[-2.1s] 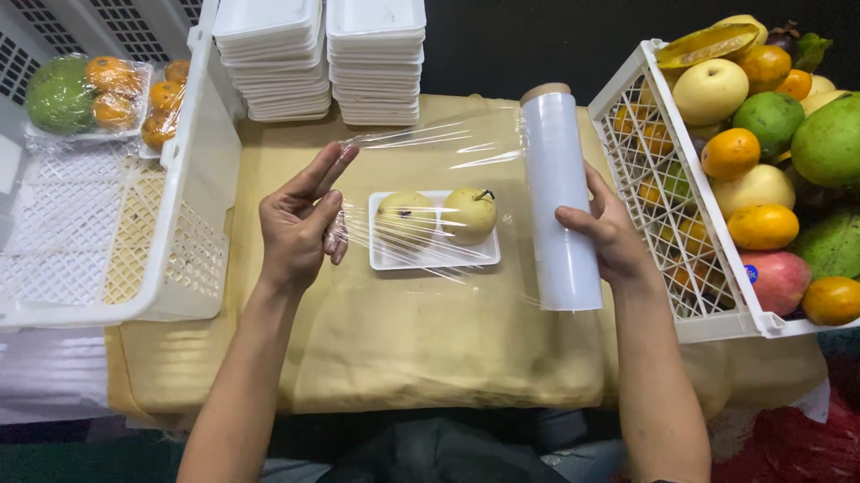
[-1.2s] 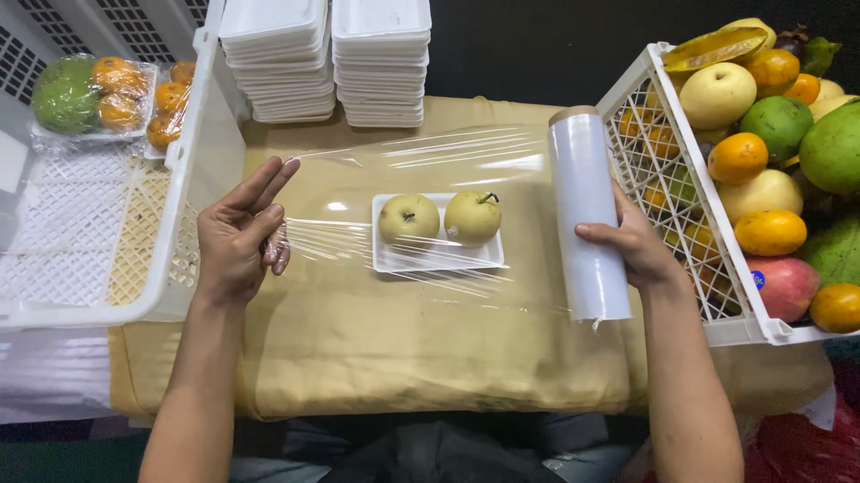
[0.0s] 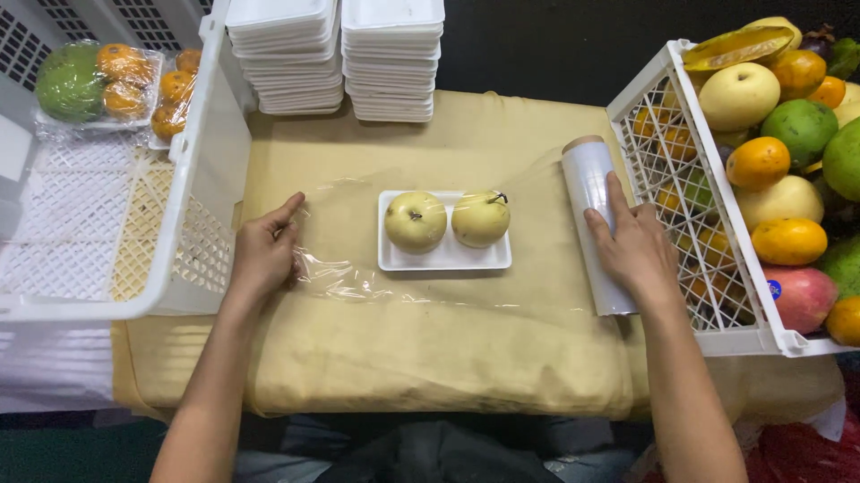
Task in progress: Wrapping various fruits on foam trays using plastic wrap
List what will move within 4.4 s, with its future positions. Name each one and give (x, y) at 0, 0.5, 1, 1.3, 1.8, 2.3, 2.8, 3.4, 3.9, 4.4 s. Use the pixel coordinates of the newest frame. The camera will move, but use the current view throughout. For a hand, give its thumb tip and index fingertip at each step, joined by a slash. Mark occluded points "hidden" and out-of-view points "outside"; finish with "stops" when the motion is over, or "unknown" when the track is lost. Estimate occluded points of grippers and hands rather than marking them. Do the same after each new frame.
roll of plastic wrap: (601, 227) (599, 227) (587, 223) (587, 223) (587, 223) (587, 223) (587, 223) (597, 231) (548, 249) (438, 275)
white foam tray with two pears: (445, 229) (445, 229) (445, 229) (446, 227) (453, 228) (472, 201) (484, 206) (491, 203) (503, 174) (496, 138)
left hand: (296, 232)/(305, 195) (302, 222)/(287, 183) (435, 222)/(396, 179) (428, 227)/(381, 191) (440, 238)/(387, 188) (446, 210)/(389, 165) (414, 174)/(458, 170) (428, 178)/(461, 176) (406, 143)/(449, 132) (371, 114)/(427, 94)
right hand: (593, 209)/(611, 178) (593, 212)/(621, 173) (527, 206)/(530, 181) (515, 207)/(515, 193) (520, 214)/(519, 192) (569, 202)/(560, 175) (578, 202)/(573, 169) (590, 224)/(616, 186) (560, 204)/(551, 200) (670, 123)/(546, 98)

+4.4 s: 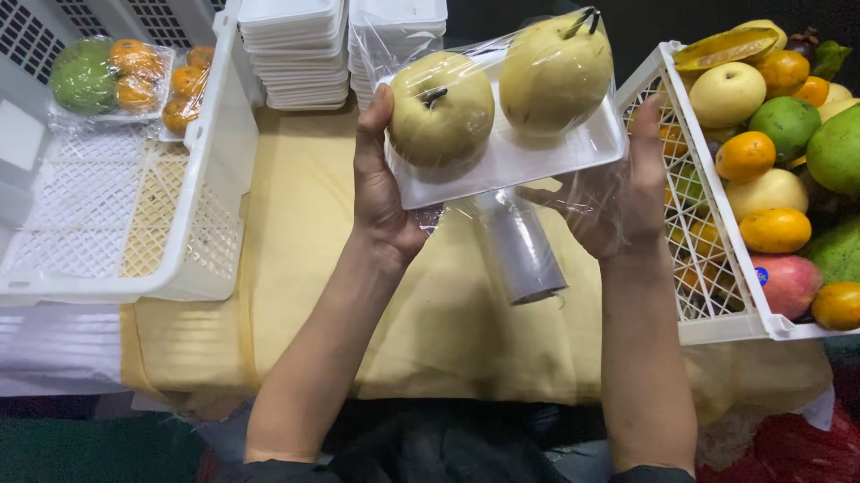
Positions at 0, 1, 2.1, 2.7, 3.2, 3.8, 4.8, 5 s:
roll of plastic wrap: (513, 231) (513, 231) (513, 231) (513, 231) (446, 223) (370, 178) (378, 187) (376, 184)
white foam tray with two pears: (499, 118) (487, 93) (480, 115) (483, 121) (460, 84) (532, 137) (516, 205) (512, 207)
left hand: (384, 92)/(435, 77) (352, 55)/(414, 37) (370, 71)/(428, 64) (333, 100)/(428, 82) (436, 225)/(423, 216) (392, 207)/(349, 180) (402, 204)/(359, 184) (401, 201)/(358, 184)
right hand: (658, 101)/(545, 85) (647, 46)/(535, 22) (598, 80)/(506, 70) (594, 92)/(522, 81) (576, 62)/(501, 46) (645, 114)/(583, 82) (576, 181)/(548, 185) (565, 187)/(567, 183)

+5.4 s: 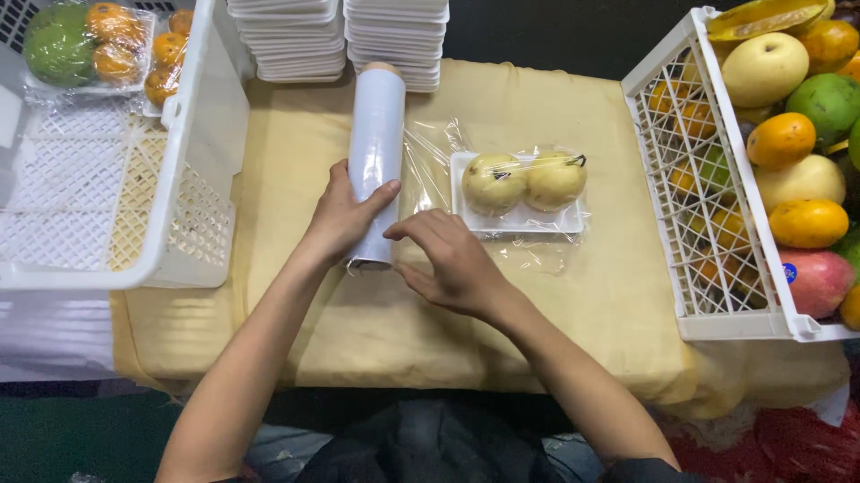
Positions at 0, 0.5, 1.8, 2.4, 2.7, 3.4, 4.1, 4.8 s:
roll of plastic wrap: (375, 166) (381, 167) (408, 108) (407, 117) (401, 118) (439, 124) (491, 118) (502, 121)
white foam tray with two pears: (519, 192) (519, 192) (515, 190) (432, 204) stops
left hand: (403, 182)/(355, 165) (407, 185)/(358, 163) (402, 103)/(408, 134) (410, 121)/(408, 120) (400, 126)/(398, 118) (404, 188)/(401, 135) (424, 205)/(411, 148) (495, 264)/(467, 207)
right hand: (401, 264)/(388, 235) (393, 266)/(394, 269) (562, 167)/(588, 162) (456, 186)/(477, 178) (477, 119)/(470, 114) (432, 106)/(447, 138) (482, 90)/(490, 129) (489, 82)/(497, 136)

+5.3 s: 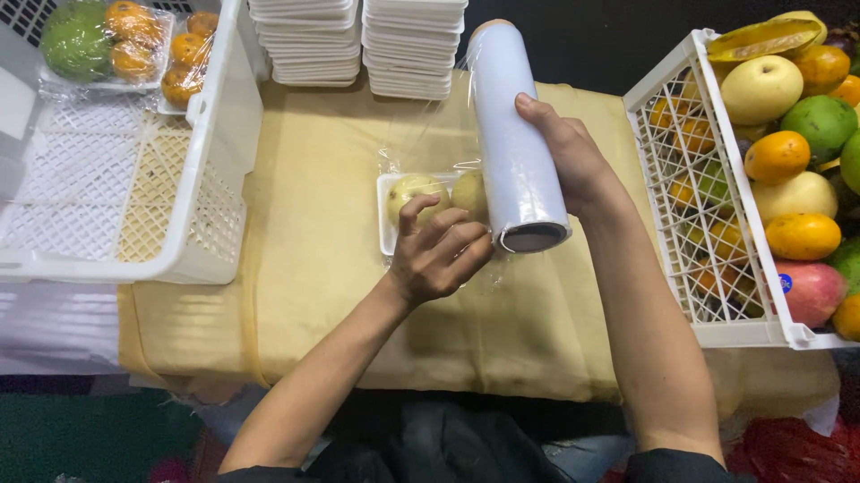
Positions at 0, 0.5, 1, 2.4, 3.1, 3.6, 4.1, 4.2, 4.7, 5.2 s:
roll of plastic wrap: (516, 137) (513, 139) (504, 133) (587, 178) (580, 194) (592, 184) stops
left hand: (489, 232)/(485, 242) (483, 241)/(481, 248) (451, 240)/(441, 247) (476, 219)/(472, 162) (480, 222)/(472, 163) (479, 223)/(472, 163) (570, 282)/(553, 269) (582, 275)/(561, 259) (577, 272)/(581, 278) (580, 270)/(586, 276)
right hand: (508, 96)/(516, 150) (509, 104)/(518, 155) (498, 108)/(504, 147) (566, 149)/(595, 117) (582, 172)/(600, 140) (590, 160)/(594, 138) stops

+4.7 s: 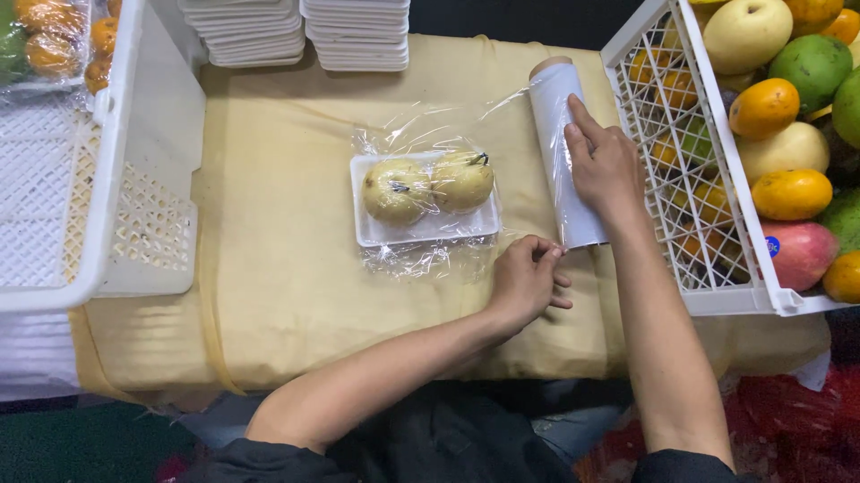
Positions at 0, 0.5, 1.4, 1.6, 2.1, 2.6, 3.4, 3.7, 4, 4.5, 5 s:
roll of plastic wrap: (568, 153) (566, 153) (559, 153) (559, 152) (562, 152) (555, 153) (562, 154) (561, 153) (558, 156) (560, 157) (604, 168)
left hand: (555, 250)/(560, 256) (558, 248)/(565, 253) (588, 267)/(591, 261) (587, 261)/(586, 265) (570, 273)/(579, 267) (592, 279)/(600, 279) (561, 228)/(548, 236) (556, 232)/(537, 238) (552, 205)/(532, 218) (511, 196)/(520, 159) (486, 185)/(484, 134)
right hand: (574, 125)/(573, 101) (568, 127)/(567, 103) (560, 123)/(563, 98) (560, 119)/(564, 91) (564, 115)/(568, 87) (557, 121)/(562, 90) (566, 128)/(570, 98) (566, 127)/(570, 97) (560, 130)/(565, 100) (570, 139)/(587, 116) (603, 157)/(612, 122)

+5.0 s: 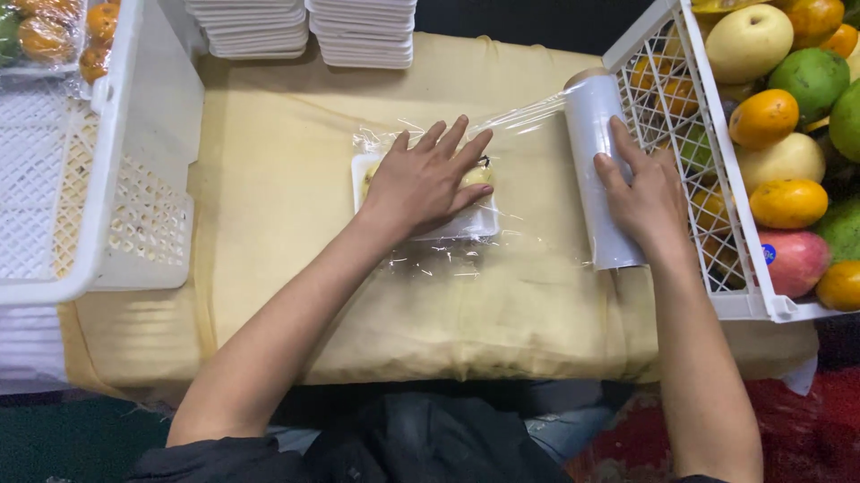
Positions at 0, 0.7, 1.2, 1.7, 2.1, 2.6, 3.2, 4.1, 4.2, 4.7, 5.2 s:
left hand: (488, 184)/(487, 133) (572, 171)/(575, 145) (566, 181)/(599, 181) (571, 169)/(576, 165) (566, 160)/(569, 159) (582, 220)/(591, 187) (601, 268)/(580, 228) (574, 266)/(575, 275) (557, 276)/(561, 286) (583, 165)/(602, 151) (572, 112)/(568, 122)
right hand: (605, 159)/(614, 125) (608, 172)/(606, 137) (619, 170)/(618, 137) (614, 179)/(592, 185) (617, 182)/(598, 209) (599, 172)/(624, 138) (595, 172)/(617, 139) (594, 170)/(618, 136) (603, 170)/(624, 137) (607, 169)/(604, 160) (607, 168)/(605, 138)

